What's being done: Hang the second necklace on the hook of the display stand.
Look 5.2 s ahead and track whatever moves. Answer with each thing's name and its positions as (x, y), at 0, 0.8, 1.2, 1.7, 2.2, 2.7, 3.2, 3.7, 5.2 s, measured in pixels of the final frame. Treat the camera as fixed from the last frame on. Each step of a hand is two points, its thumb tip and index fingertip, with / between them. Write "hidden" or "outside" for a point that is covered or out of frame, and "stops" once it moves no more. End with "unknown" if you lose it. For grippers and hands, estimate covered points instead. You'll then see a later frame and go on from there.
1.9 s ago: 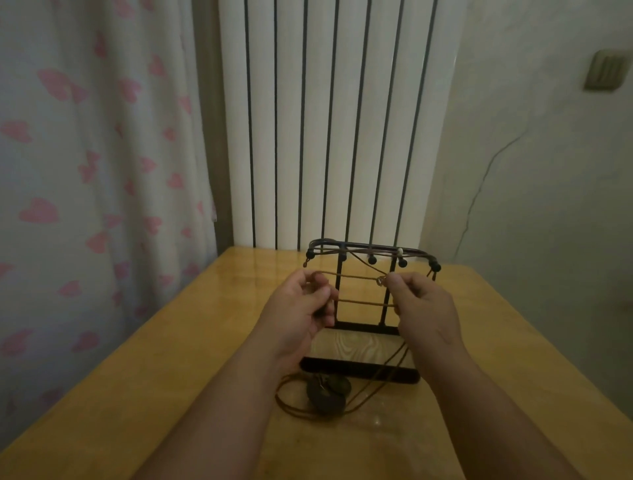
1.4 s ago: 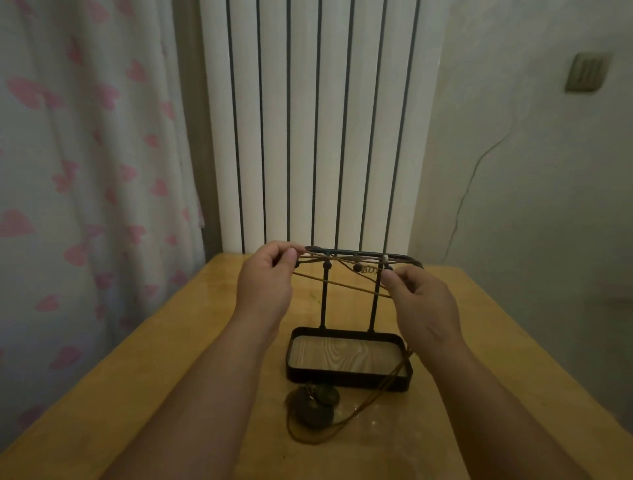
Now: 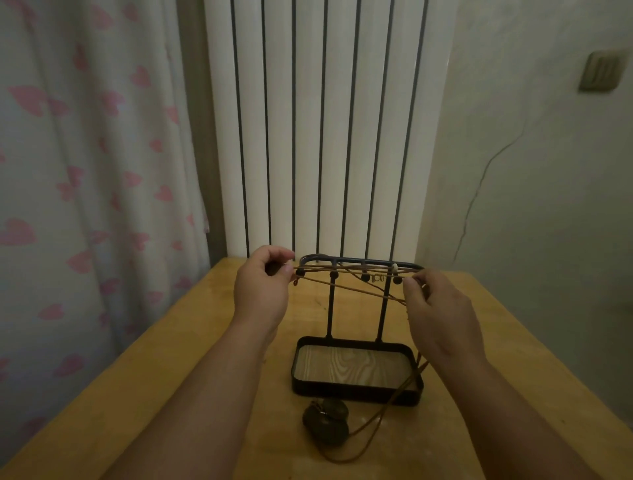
brown cord necklace with dark round pendants: (326, 421) (332, 422) (338, 422) (340, 422) (338, 418) (357, 414) (364, 418) (365, 419) (324, 413)
left hand: (287, 262)/(293, 250) (283, 272)/(293, 252) (319, 291)/(326, 248) (348, 288)/(325, 240) (329, 274)/(311, 262) (314, 271)/(317, 268) (312, 271)/(315, 265) (366, 314)/(374, 314) (325, 297)/(332, 311)
right hand: (407, 274)/(405, 282) (414, 266)/(412, 274) (412, 253)/(409, 258) (402, 226)/(392, 232) (394, 218)/(379, 223) (416, 232)/(413, 238) (443, 269)/(433, 266) (434, 300)/(425, 304) (385, 285)/(382, 253)

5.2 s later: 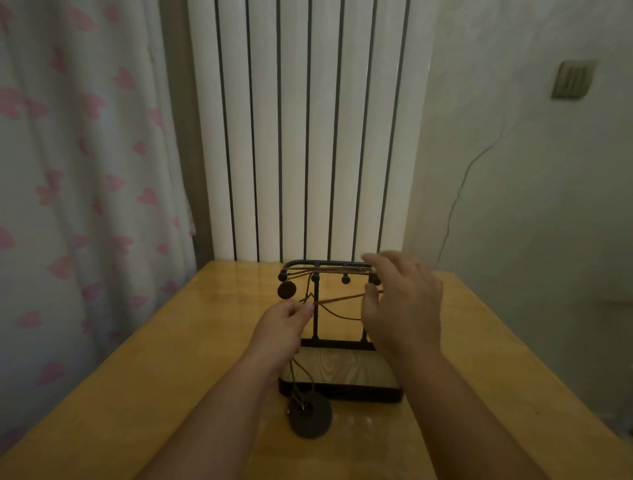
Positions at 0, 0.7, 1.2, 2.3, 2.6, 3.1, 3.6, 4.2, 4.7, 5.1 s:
brown cord necklace with dark round pendants: (310, 413) (259, 377) (268, 327) (308, 282) (326, 268) (366, 255) (381, 253) (369, 276) (366, 284) (362, 298)
left hand: (310, 299)/(317, 312) (274, 285)/(284, 293) (268, 251)/(276, 264) (292, 258)/(300, 250) (294, 258)/(296, 253) (300, 261)/(303, 247) (298, 266)/(304, 262) (333, 255)/(334, 250) (361, 274)/(359, 261) (354, 275)/(351, 255)
right hand: (368, 286)/(364, 254) (349, 292)/(338, 258) (348, 292)/(336, 257) (304, 278)/(305, 275) (321, 269)/(317, 259) (368, 252)/(355, 236) (377, 253)/(373, 237) (377, 260)/(379, 246) (379, 275)/(382, 277) (378, 293)/(383, 294)

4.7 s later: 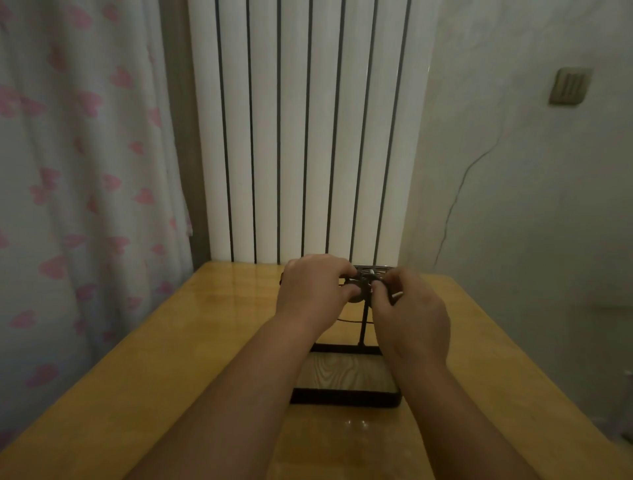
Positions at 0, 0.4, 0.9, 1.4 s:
brown cord necklace with dark round pendants: (364, 288) (360, 302) (347, 296) (342, 300)
left hand: (359, 278)/(357, 264) (353, 279)/(350, 259) (347, 281)/(344, 262) (335, 274)/(340, 262)
right hand: (377, 279)/(380, 281) (376, 297)/(381, 298) (345, 296)/(361, 282) (349, 298)/(352, 295)

